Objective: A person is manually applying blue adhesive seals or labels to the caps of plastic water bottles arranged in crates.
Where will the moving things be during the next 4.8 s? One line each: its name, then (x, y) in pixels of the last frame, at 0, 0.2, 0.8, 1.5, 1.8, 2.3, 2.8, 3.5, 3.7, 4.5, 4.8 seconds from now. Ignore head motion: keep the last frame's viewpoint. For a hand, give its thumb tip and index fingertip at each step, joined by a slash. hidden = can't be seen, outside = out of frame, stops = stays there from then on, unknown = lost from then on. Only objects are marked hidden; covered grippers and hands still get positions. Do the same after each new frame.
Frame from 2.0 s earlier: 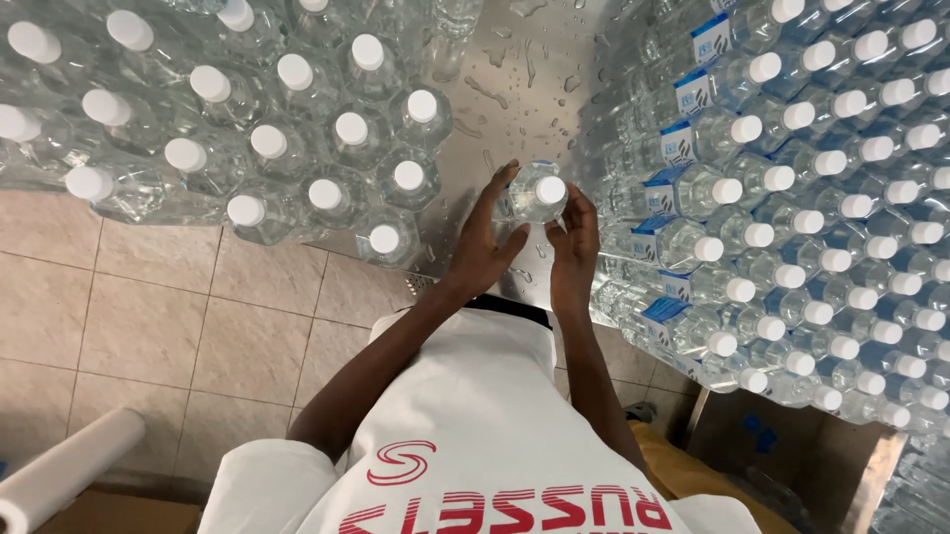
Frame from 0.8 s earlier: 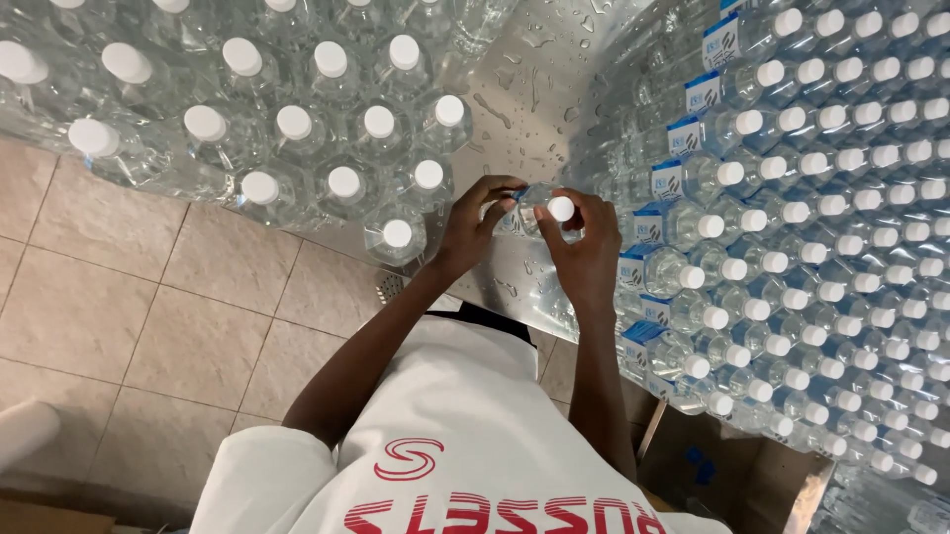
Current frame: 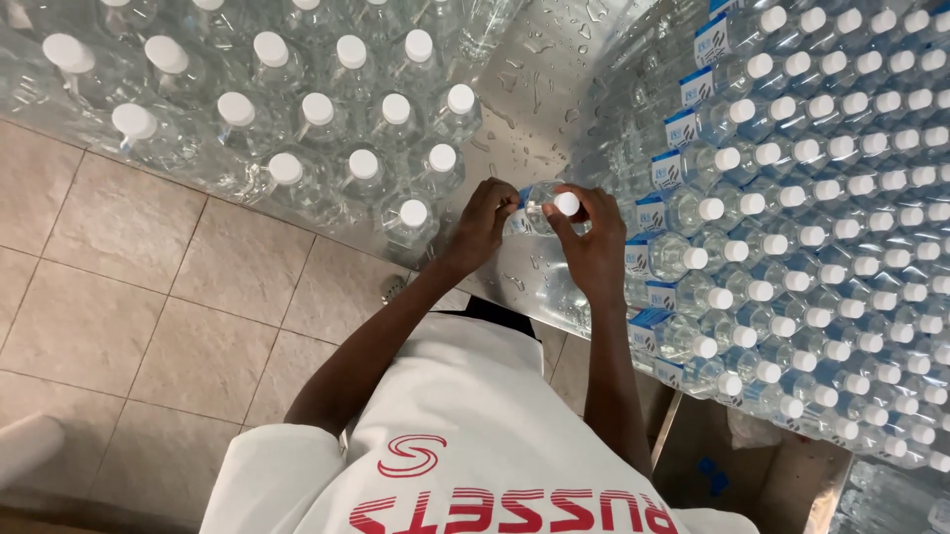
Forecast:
clear water bottle with blue label: (545, 209) (543, 219) (546, 229) (621, 301) (643, 297) stops
clear water bottle with white cap: (414, 225) (414, 225) (414, 225) (414, 225) (414, 225) (414, 225) (414, 225) (414, 225) (404, 210) (513, 258) (532, 264)
left hand: (513, 202)/(517, 203) (507, 203)/(512, 208) (518, 204)/(522, 204) (580, 284)/(591, 274) (591, 311)/(599, 279) (605, 306)/(604, 277) (518, 340)/(520, 315) (302, 257)/(312, 240) (254, 117)/(256, 89) outside outside
right hand: (542, 207)/(557, 193) (543, 215)/(558, 201) (548, 219)/(563, 209) (622, 299)/(645, 294) (646, 300)/(671, 297) (672, 310)/(715, 298) (529, 266)/(546, 229) (457, 180)/(475, 122) (373, 271)/(418, 192) (496, 271)/(538, 232) (516, 268)/(562, 229)

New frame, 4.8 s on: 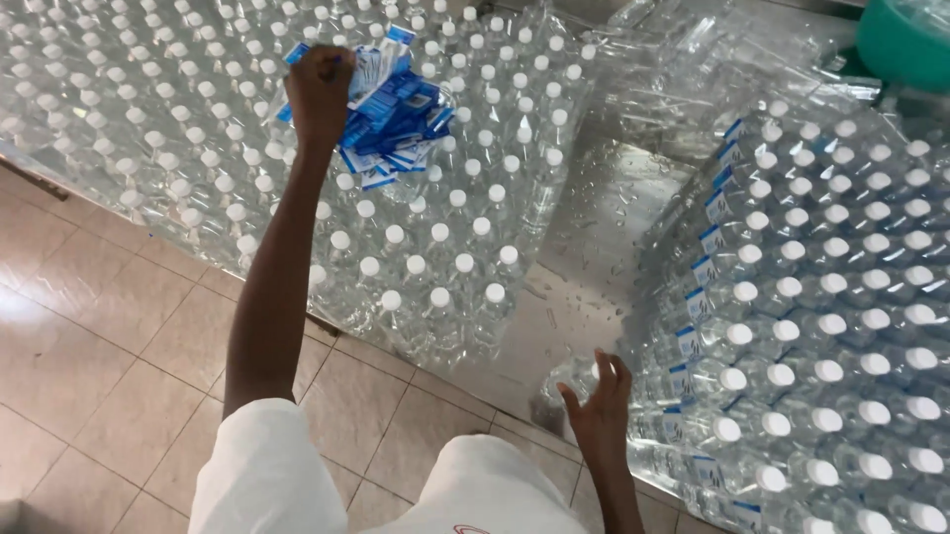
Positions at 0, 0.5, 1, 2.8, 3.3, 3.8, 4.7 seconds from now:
blue and white label sleeve: (361, 71) (542, 343) (594, 470) (504, 380) (576, 420) (606, 434) (609, 355)
left hand: (351, 56)/(352, 53) (512, 329)/(509, 328) (565, 415)/(576, 445) (487, 367)/(493, 362) (557, 397)/(559, 379) (598, 401)/(613, 402) (604, 354)/(582, 355)
right hand: (560, 385)/(600, 353) (603, 415)/(639, 369) (572, 470)/(592, 468) unknown

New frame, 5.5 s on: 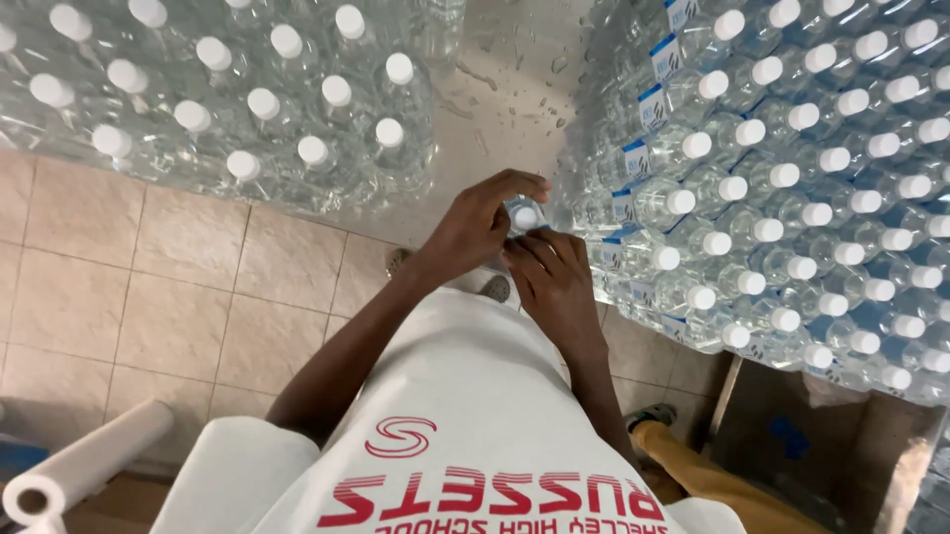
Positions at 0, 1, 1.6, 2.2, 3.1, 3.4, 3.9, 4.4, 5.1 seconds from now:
blue and white label sleeve: (524, 212) (531, 212) (532, 205) (530, 200) (526, 202) (527, 200) (516, 204) (509, 198) (504, 198)
left hand: (505, 204)/(549, 189) (512, 193)/(530, 190) (504, 214)/(527, 184) (505, 204)/(518, 182) (507, 202)/(511, 177) (502, 208)/(512, 183) (491, 208)/(511, 190) (480, 207)/(499, 185) (478, 203)/(494, 182)
right hand: (503, 252)/(503, 241) (506, 256)/(512, 243) (543, 221)/(562, 187) (547, 228)/(556, 185) (547, 221)/(553, 183) (543, 216)/(544, 182) (540, 221)/(542, 182) (533, 214)/(524, 181) (525, 212)/(509, 187)

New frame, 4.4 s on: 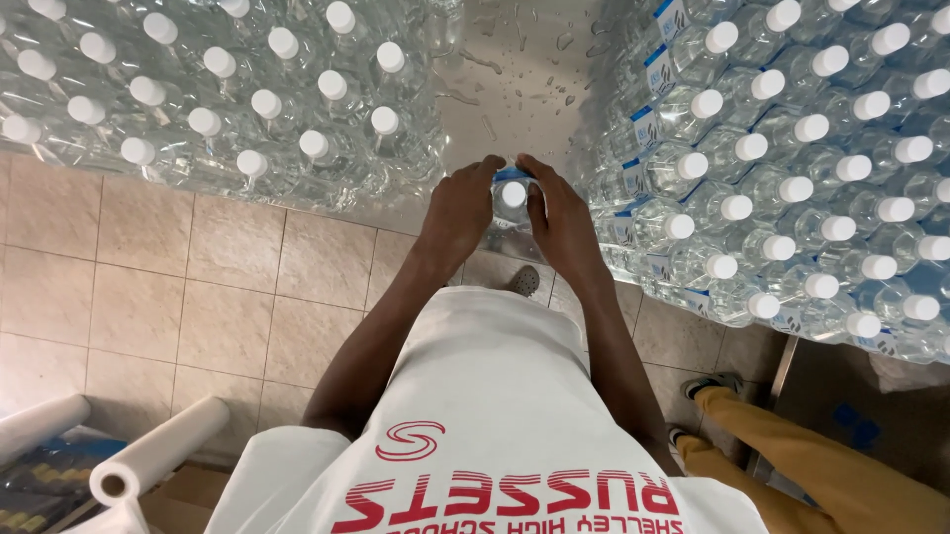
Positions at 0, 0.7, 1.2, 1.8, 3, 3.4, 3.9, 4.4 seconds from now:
right hand: (534, 189)/(523, 157) (526, 188)/(508, 165) (529, 193)/(509, 155) (524, 207)/(531, 159) (523, 201)/(523, 165) (519, 195)/(511, 160) (522, 189)/(511, 159) (512, 182)/(506, 157)

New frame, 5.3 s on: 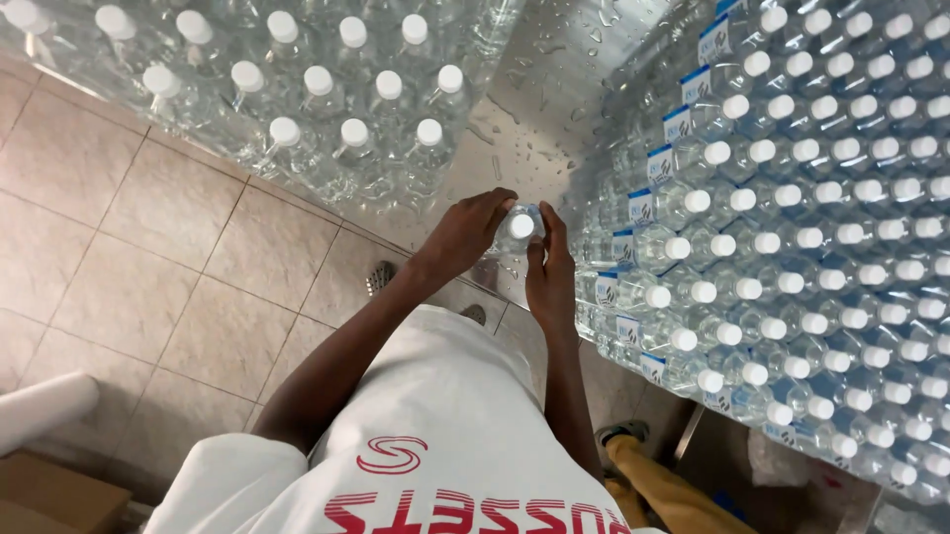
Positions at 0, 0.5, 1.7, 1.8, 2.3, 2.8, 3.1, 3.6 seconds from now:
left hand: (510, 202)/(515, 205) (498, 210)/(508, 207) (495, 222)/(515, 194) (495, 220)/(516, 196) (495, 213)/(514, 199) (496, 209)/(508, 200) (480, 231)/(509, 193) (487, 250)/(512, 199)

